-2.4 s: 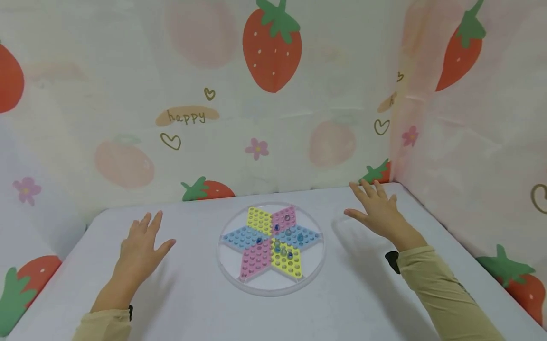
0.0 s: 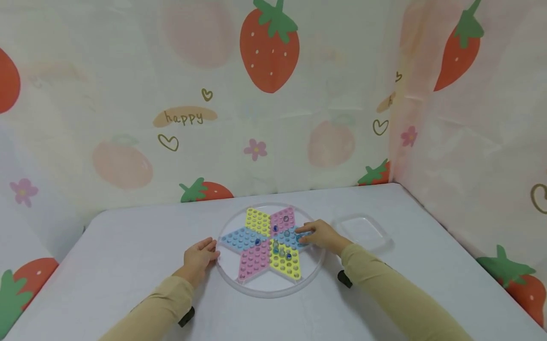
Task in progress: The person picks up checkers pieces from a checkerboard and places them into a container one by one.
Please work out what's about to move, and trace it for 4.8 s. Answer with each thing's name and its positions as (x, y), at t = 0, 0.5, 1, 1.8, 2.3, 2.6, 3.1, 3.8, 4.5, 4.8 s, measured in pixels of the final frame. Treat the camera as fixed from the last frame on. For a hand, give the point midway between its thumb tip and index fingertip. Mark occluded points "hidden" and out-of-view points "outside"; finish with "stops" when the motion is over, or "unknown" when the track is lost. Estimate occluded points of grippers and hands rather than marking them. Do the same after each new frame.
light blue glass marble: (298, 237) (298, 238) (299, 236) (304, 228) (317, 215) (326, 211) (340, 206) (350, 215) stops
right hand: (293, 231) (293, 233) (293, 232) (298, 223) (309, 212) (318, 207) (331, 203) (340, 213) stops

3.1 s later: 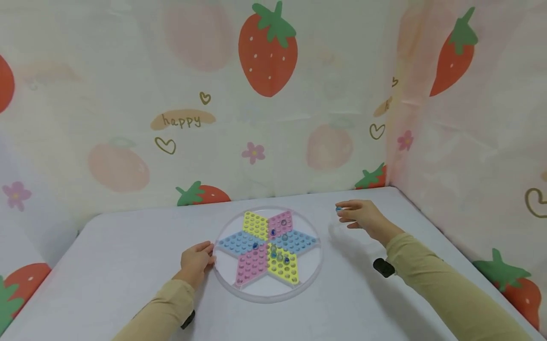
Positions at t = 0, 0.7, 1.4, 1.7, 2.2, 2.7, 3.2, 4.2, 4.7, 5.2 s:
light blue glass marble: (338, 209) (348, 218) (347, 221) (346, 221) (349, 238) stops
right hand: (329, 207) (338, 216) (337, 219) (336, 220) (337, 217) (336, 206) (327, 205) (305, 213) (294, 217) (285, 223)

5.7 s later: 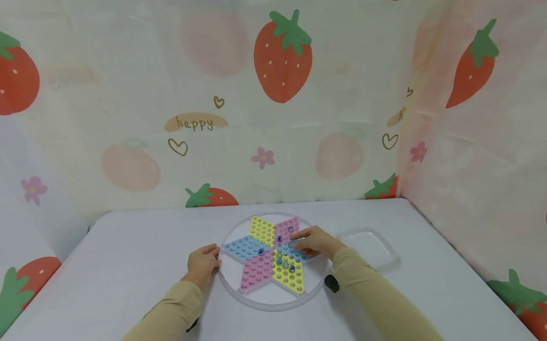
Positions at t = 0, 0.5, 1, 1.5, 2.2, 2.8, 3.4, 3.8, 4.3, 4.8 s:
pale green glass marble: (291, 244) (291, 245) (291, 244) (289, 245) (292, 240) (302, 238) (311, 231) (320, 227) (334, 224) (347, 221)
right hand: (287, 238) (286, 238) (286, 239) (285, 239) (288, 235) (296, 233) (304, 227) (312, 223) (325, 220) (337, 218)

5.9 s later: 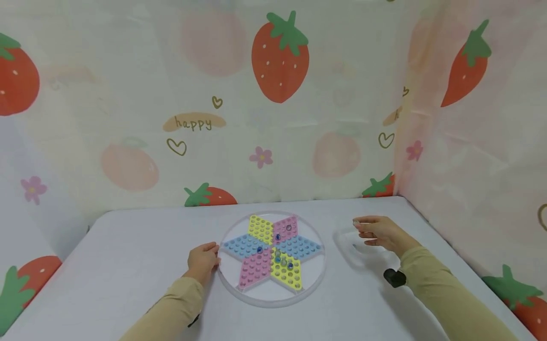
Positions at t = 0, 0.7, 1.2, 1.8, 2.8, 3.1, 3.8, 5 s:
pale green glass marble: (356, 224) (353, 230) (347, 233) (348, 232) hidden hidden hidden hidden
right hand: (343, 220) (341, 226) (338, 229) (339, 228) (333, 210) (324, 211) (302, 214) (283, 220)

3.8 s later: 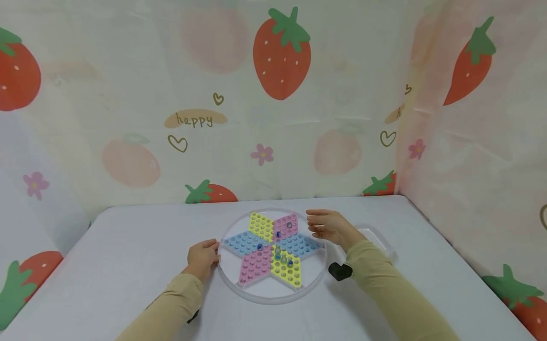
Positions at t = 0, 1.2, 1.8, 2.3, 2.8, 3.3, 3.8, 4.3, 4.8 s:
clear glass marble: (289, 225) (289, 225) (289, 225) (289, 225) (289, 225) (291, 223) (297, 217) (308, 219) (317, 219)
right hand: (303, 212) (284, 218) (283, 220) (283, 221) (283, 221) (286, 220) (291, 215) (301, 215) (309, 215)

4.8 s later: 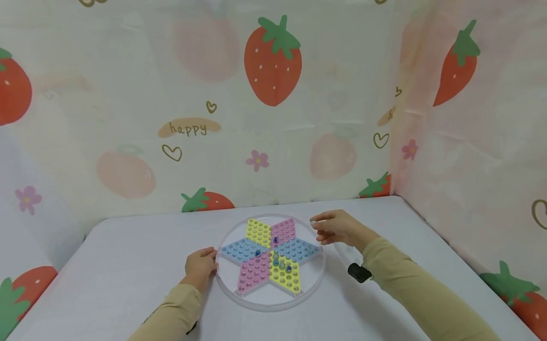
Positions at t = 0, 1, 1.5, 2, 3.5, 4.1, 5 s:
clear glass marble: (314, 223) (333, 221) (344, 220) (352, 221) (356, 235) hidden hidden
right hand: (306, 219) (324, 218) (333, 217) (341, 218) (346, 226) (350, 220) (332, 214)

